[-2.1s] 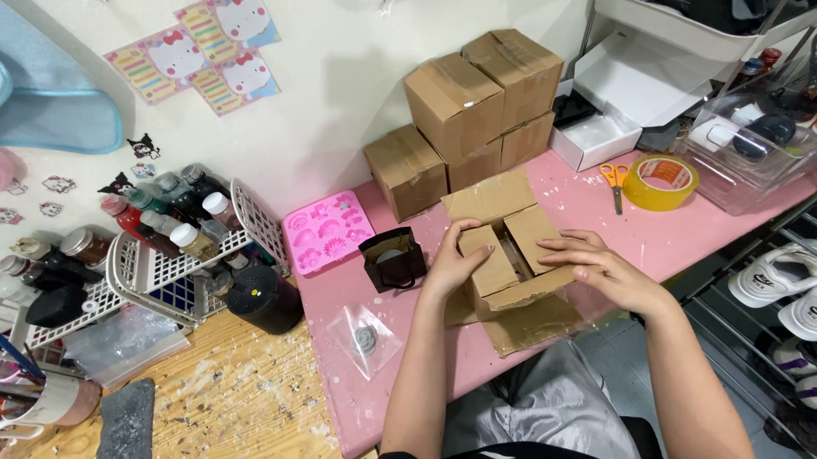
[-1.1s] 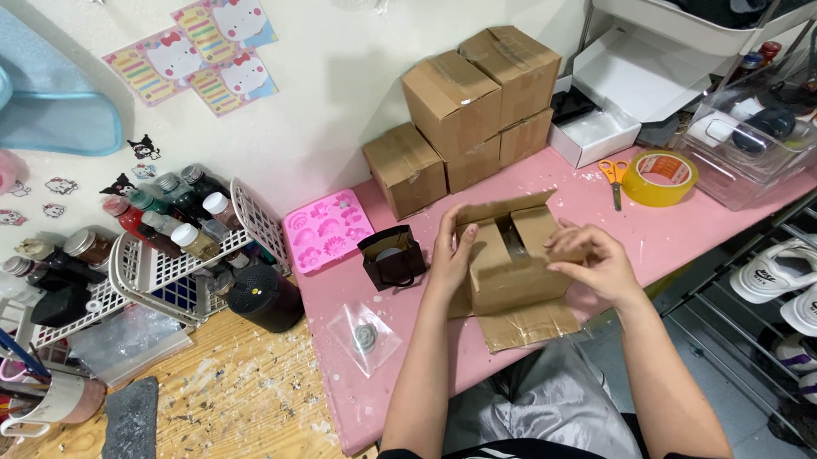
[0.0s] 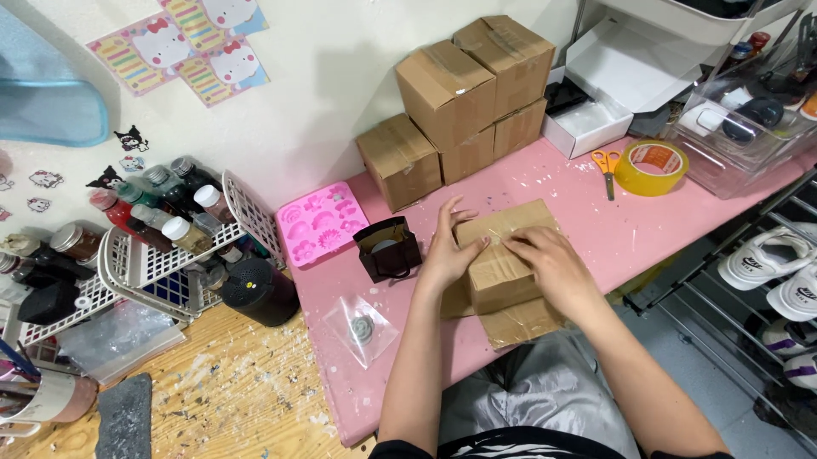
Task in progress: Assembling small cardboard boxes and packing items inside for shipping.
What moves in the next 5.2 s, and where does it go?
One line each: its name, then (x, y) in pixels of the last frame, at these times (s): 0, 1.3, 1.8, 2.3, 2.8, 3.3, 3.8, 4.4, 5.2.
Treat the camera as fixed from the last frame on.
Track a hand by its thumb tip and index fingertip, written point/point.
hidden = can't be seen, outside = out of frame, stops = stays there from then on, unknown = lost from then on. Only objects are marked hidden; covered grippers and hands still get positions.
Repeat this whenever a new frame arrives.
small cardboard box: (511, 261) (505, 249) (498, 247) (491, 243) (502, 242) (507, 247) (509, 244) (513, 248) (521, 222)
left hand: (490, 242)/(464, 202) (498, 269)/(496, 259) (499, 273)/(493, 267) (496, 269)/(489, 264) (487, 271)/(494, 260) (503, 187)/(503, 176) (511, 194)/(509, 187) (506, 195)/(502, 189) (458, 277)/(456, 255)
right hand: (535, 265)/(510, 240) (500, 242)/(496, 229) (501, 242)/(493, 225) (494, 244)/(488, 226) (507, 276)/(498, 251) (507, 274)/(498, 256) (491, 257)/(496, 234) (509, 282)/(503, 261) (574, 261)/(577, 234)

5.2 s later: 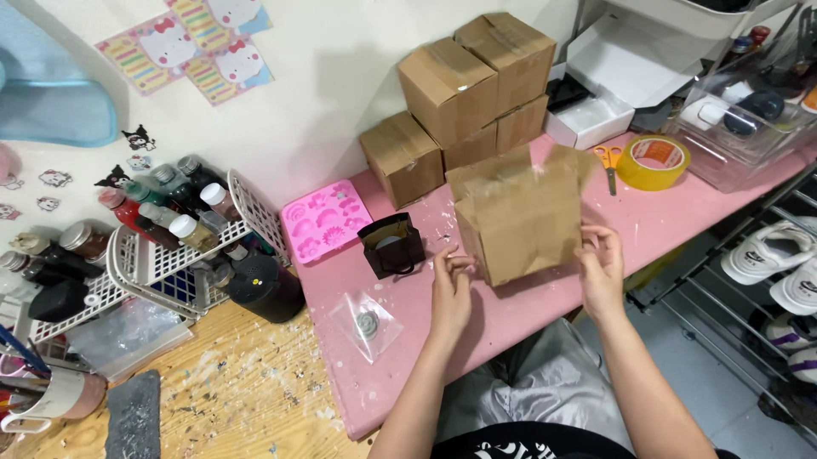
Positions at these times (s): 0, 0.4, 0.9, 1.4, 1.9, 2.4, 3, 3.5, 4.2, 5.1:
small cardboard box: (523, 219) (526, 242) (511, 235) (528, 234) (532, 237) (528, 238) (527, 241) stops
left hand: (461, 274)/(459, 253) (487, 247)/(484, 236) (502, 281)/(479, 257) (538, 271)/(470, 226) (536, 294)/(470, 217) (530, 295)/(464, 219) (520, 301)/(464, 223) (522, 303)/(463, 225) stops
right hand: (577, 258)/(580, 231) (629, 208)/(639, 202) (512, 256)/(518, 248) (525, 283)/(513, 271) (502, 268)/(518, 262) (502, 264)/(526, 265) (487, 247)/(521, 269) (502, 265)/(521, 266) (507, 263)/(518, 268) (514, 251)/(517, 252)

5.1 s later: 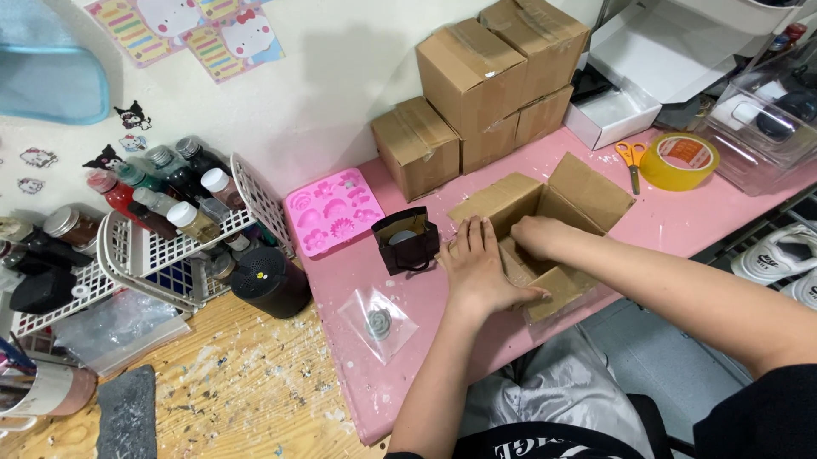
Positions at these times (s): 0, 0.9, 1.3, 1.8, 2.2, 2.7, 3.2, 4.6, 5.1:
small cardboard box: (540, 236) (541, 245) (534, 244) (527, 233) (538, 228) (521, 223) (517, 237) (516, 228) (509, 229)
small black paper bag: (406, 241) (392, 213) (544, 204) (533, 223) (526, 223) stops
clear pouch with grey ornament: (378, 321) (378, 321) (378, 321) (378, 321) (378, 321) (369, 317) (419, 226) (487, 248) hidden
left hand: (544, 299)/(478, 219) (534, 293)/(477, 213) (530, 294)/(476, 217) (531, 290)/(490, 243) (526, 290)/(485, 214) (514, 268)/(488, 237) (459, 235)/(455, 220) (438, 239)/(411, 204) (469, 270)/(491, 246)
right hand: (527, 243)/(529, 244) (398, 200)/(402, 188) (534, 184)/(547, 174) (529, 207)/(542, 200) (403, 258)/(396, 240) (374, 317)/(361, 291) (431, 216)/(410, 184) (592, 202)/(582, 170) (554, 293)/(538, 232)

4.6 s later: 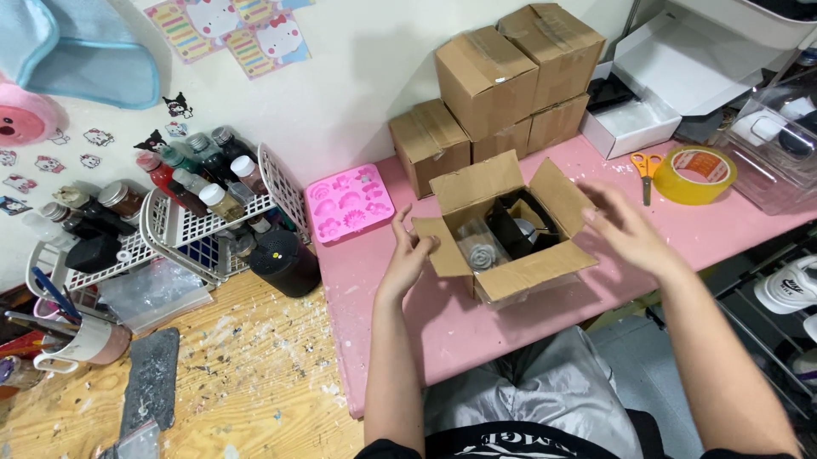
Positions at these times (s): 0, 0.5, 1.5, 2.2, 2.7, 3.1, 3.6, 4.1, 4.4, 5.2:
small cardboard box: (508, 236) (497, 236) (489, 241) (491, 249) (493, 251) (492, 246) (498, 240) (509, 227) (509, 220) (498, 221)
left hand: (433, 240)/(411, 205) (449, 272)/(479, 252) (460, 257)/(451, 241) (463, 244)/(449, 230) (459, 231)/(452, 233) (464, 230)/(453, 232) (454, 226)/(449, 206) (491, 254)/(494, 236) (498, 252)/(496, 240) (489, 260)/(485, 244)
right hand: (583, 216)/(579, 183) (538, 303)/(528, 241) (502, 212)/(499, 177) (520, 237)/(513, 229) (519, 233)/(518, 230) (515, 249)/(500, 231) (478, 257)/(482, 232) (504, 226)/(503, 213) (498, 228)/(498, 211) (509, 262)/(500, 246)

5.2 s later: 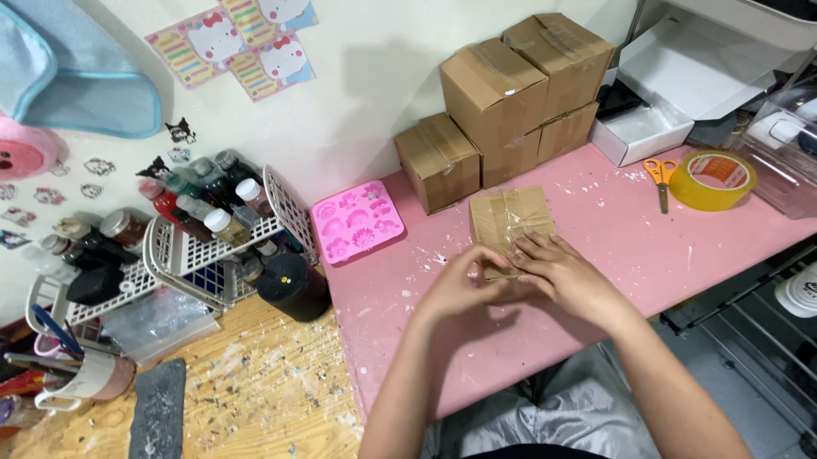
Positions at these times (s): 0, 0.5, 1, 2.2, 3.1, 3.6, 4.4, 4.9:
small cardboard box: (512, 240) (520, 245) (511, 256) (520, 273) (521, 280) (484, 263) (429, 117) (419, 131)
left hand: (505, 281)/(499, 265) (514, 199)/(510, 191) (488, 219)/(476, 197) (470, 255)/(458, 262) (471, 251)/(460, 264) (402, 238)/(421, 231) (433, 237)/(438, 232) (383, 171)/(368, 165)
right hand: (525, 281)/(514, 265) (528, 285)/(522, 274) (531, 292)/(526, 279) (572, 265)/(591, 261) (567, 278)/(595, 243) (500, 305)/(514, 249) (405, 144)/(446, 90) (614, 70)/(620, 65)

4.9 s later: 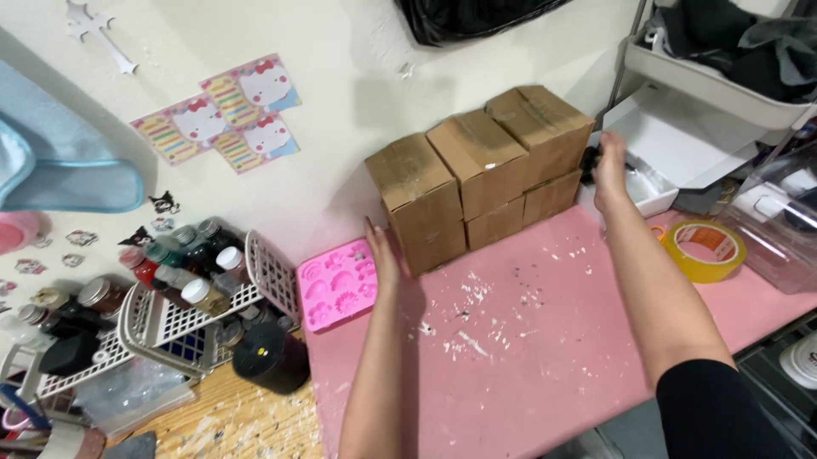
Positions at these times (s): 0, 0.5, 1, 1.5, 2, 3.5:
small cardboard box: (415, 189) (421, 201) (426, 260) (423, 269) (424, 269) (430, 264)
taped cardboard box: (430, 245) (443, 266) (451, 341) (470, 361) stops
taped cardboard box with white sticker: (479, 159) (491, 173) (507, 234) (506, 239) (508, 241) (509, 229)
taped cardboard box: (544, 130) (563, 140) (585, 191) (601, 186) stops
taped cardboard box: (495, 223) (506, 238) (526, 297) stops
taped cardboard box: (551, 198) (568, 212) (592, 268) (587, 285) stops
left hand: (376, 229)/(363, 219) (388, 230)/(388, 213) (389, 293)/(386, 270) (495, 278)/(487, 250) (489, 282)/(487, 250) (290, 354)/(287, 328)
right hand: (610, 133)/(616, 126) (616, 142)/(601, 144) (666, 176)/(629, 183) (510, 171)/(519, 156) (523, 168)/(526, 159) (745, 301)/(755, 265)

